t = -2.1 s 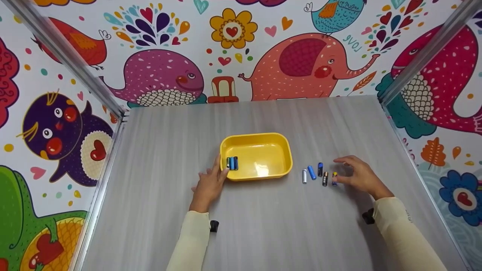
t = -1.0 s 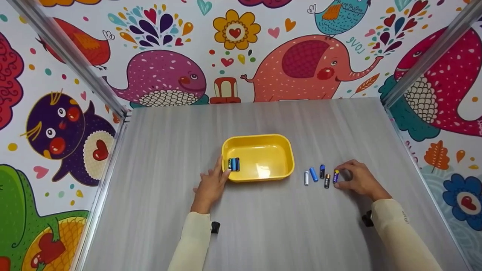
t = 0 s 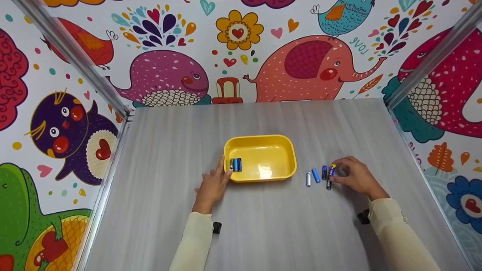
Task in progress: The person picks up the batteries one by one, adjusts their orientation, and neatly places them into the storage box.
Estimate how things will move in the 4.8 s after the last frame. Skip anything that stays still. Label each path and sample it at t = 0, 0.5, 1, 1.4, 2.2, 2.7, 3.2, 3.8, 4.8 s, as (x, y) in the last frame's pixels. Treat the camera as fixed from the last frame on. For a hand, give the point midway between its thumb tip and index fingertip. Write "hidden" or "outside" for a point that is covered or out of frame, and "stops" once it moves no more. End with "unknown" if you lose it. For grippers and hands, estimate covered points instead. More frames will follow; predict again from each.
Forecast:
purple battery with yellow tip: (332, 171) (325, 166) (313, 159) (300, 153) (271, 149) (255, 152) (247, 156) (243, 160) (243, 164)
right hand: (331, 176) (324, 170) (311, 164) (299, 159) (270, 154) (254, 156) (246, 160) (242, 164) (243, 168)

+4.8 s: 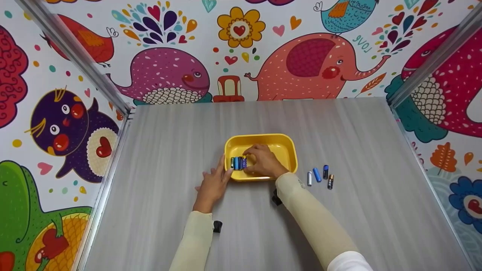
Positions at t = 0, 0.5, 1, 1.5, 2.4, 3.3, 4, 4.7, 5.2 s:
right hand: (243, 167) (243, 167) (243, 167) (243, 167) (242, 166) (259, 146) (299, 148) (312, 170) (308, 180)

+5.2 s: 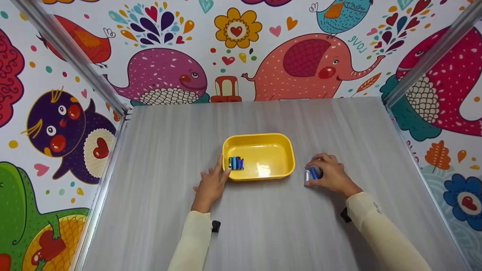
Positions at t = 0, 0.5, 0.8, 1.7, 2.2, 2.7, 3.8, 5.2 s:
silver-white battery: (307, 176) (307, 176) (307, 176) (306, 174) (304, 170) (301, 164) (277, 150) (250, 158)
right hand: (305, 179) (304, 182) (305, 182) (304, 179) (302, 175) (299, 169) (276, 155) (248, 162)

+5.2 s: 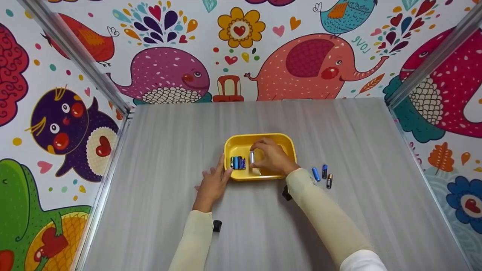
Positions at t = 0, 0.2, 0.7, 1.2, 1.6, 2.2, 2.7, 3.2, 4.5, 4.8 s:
right hand: (250, 162) (249, 163) (244, 165) (244, 167) (244, 167) (244, 167) (244, 167) (244, 164) (301, 140) (314, 148)

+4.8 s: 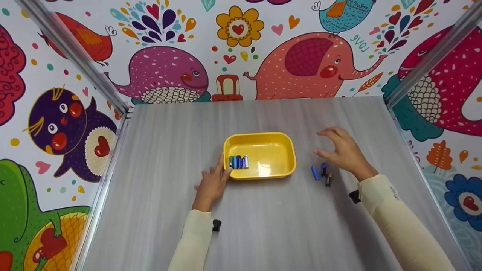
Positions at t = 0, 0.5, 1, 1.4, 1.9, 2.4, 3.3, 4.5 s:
black battery with blue tip: (323, 169) (323, 169) (323, 169) (324, 169) (323, 170) (324, 169) (316, 158) (277, 144)
right hand: (313, 147) (322, 161) (322, 172) (322, 174) (322, 174) (323, 174) (313, 163) (276, 148)

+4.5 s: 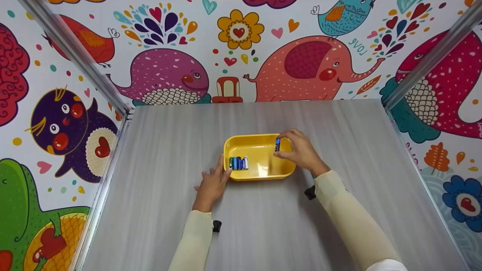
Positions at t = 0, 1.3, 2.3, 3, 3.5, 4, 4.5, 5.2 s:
black battery with blue tip: (277, 145) (252, 154) (250, 160) stops
right hand: (275, 149) (250, 159) (247, 165) (247, 168) (247, 167) (248, 166) (263, 155) (311, 159)

